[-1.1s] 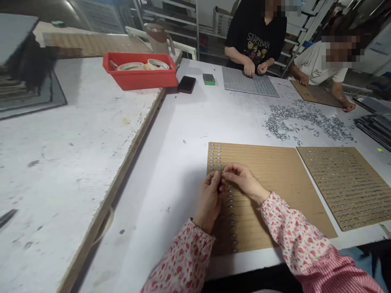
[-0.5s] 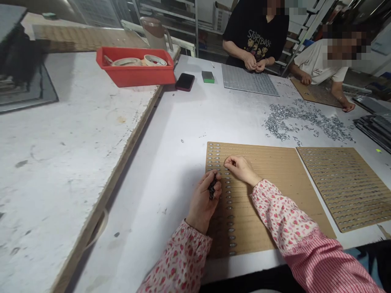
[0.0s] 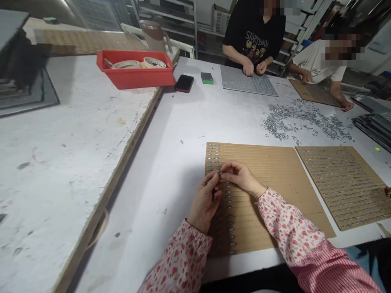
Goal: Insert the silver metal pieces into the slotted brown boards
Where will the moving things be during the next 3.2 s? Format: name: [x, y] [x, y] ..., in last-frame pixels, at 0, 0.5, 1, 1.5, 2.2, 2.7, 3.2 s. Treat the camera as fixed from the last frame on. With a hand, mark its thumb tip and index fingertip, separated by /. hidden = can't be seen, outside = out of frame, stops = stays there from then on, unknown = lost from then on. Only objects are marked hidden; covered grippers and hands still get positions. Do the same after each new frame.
handful of silver metal pieces: [213, 194] [214, 194] [206, 189] [202, 187] [203, 186] stops
small silver metal piece: [220, 173] [220, 172] [227, 167] hidden hidden hidden hidden
small silver metal piece: hidden hidden hidden hidden [221, 176] [226, 160] [225, 160]
left hand: [220, 175]/[219, 172] [220, 175]/[219, 171] [206, 175]/[206, 167] [202, 173]/[202, 167] [203, 174]/[203, 169] [206, 172]/[208, 170] [208, 173]/[207, 171]
right hand: [221, 175]/[222, 172] [223, 173]/[225, 172] [227, 169]/[228, 169] [225, 177]/[225, 179] [222, 180]/[223, 179] [228, 161]/[228, 161] [226, 160]/[227, 162]

